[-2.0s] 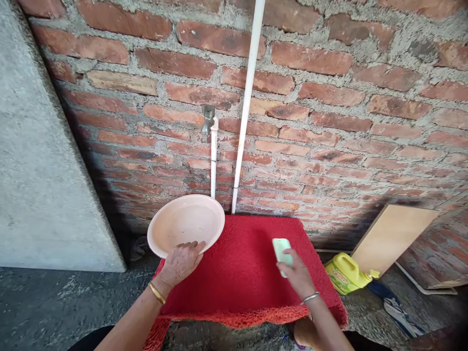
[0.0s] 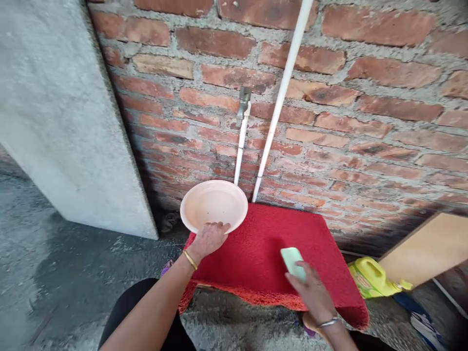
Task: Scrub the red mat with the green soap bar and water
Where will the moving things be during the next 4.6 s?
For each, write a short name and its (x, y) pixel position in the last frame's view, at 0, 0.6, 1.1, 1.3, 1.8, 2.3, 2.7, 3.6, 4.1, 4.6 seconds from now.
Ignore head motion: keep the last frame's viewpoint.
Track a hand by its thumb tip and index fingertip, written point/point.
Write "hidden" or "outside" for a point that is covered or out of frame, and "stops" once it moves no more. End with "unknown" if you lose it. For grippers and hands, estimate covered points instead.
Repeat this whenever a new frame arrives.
pale green soap-shaped scrub brush: (294, 263) (265, 262) (344, 272) (235, 259) (313, 254) (291, 248) (224, 256) (263, 267) (277, 309) (336, 294)
right hand: (291, 276)/(293, 267) (264, 277)/(265, 264) (333, 282)/(336, 276) (236, 274)/(238, 259) (310, 262)/(312, 256) (274, 258)/(276, 250) (226, 276)/(227, 257) (262, 282)/(264, 267) (291, 314)/(277, 312) (348, 308)/(338, 290)

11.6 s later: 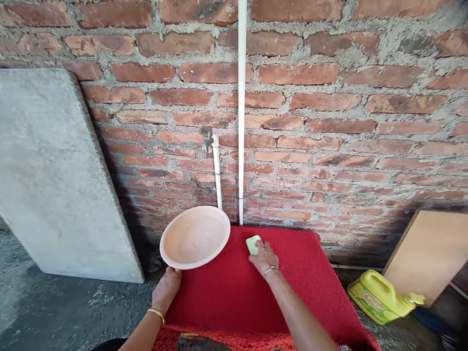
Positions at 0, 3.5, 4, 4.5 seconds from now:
pale green soap-shaped scrub brush: (254, 246) hidden hidden (262, 272)
left hand: (176, 264)/(176, 272) (208, 133)/(215, 128) (211, 130)/(209, 117) (163, 268)/(163, 264)

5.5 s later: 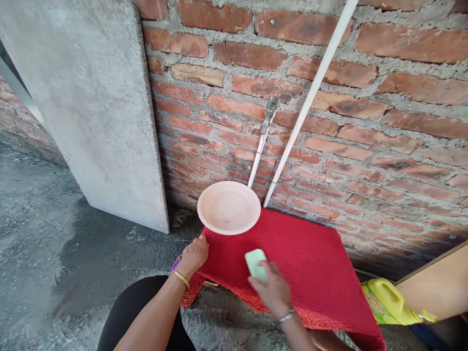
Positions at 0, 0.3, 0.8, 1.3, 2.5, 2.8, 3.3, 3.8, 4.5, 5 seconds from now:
pale green soap-shaped scrub brush: (257, 265) (248, 269) (332, 288) (289, 279) (301, 267) (237, 254) (348, 276) (286, 246) (369, 281) (310, 234)
left hand: (206, 244)/(202, 244) (205, 244)/(200, 244) (205, 243)/(200, 244) (214, 237)/(204, 231) stops

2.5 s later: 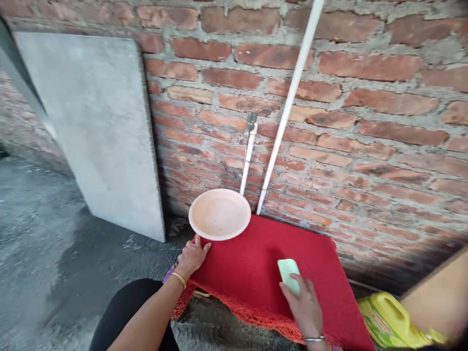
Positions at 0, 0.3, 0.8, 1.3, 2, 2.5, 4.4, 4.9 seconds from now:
pale green soap-shaped scrub brush: (290, 275) (225, 260) (337, 284) (275, 253) (360, 290) (300, 240) (304, 228) (279, 227)
right hand: (285, 284)/(289, 277) (224, 275)/(225, 263) (322, 283)/(325, 279) (272, 262)/(275, 257) (339, 283)/(344, 283) (295, 240)/(298, 241) (290, 230)/(293, 227) unknown

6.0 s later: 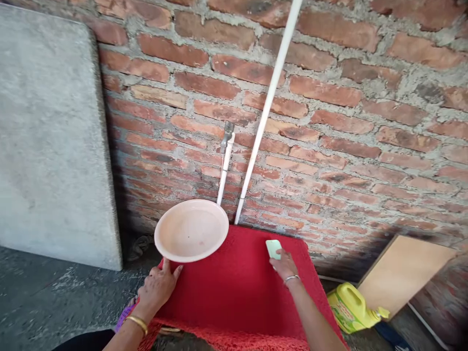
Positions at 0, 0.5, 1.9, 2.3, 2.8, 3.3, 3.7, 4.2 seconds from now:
pale green soap-shaped scrub brush: (274, 251) (316, 279) hidden (201, 298) (261, 298) (330, 310) (179, 300) (243, 311)
right hand: (273, 259)/(276, 253) (313, 278)/(314, 280) unknown

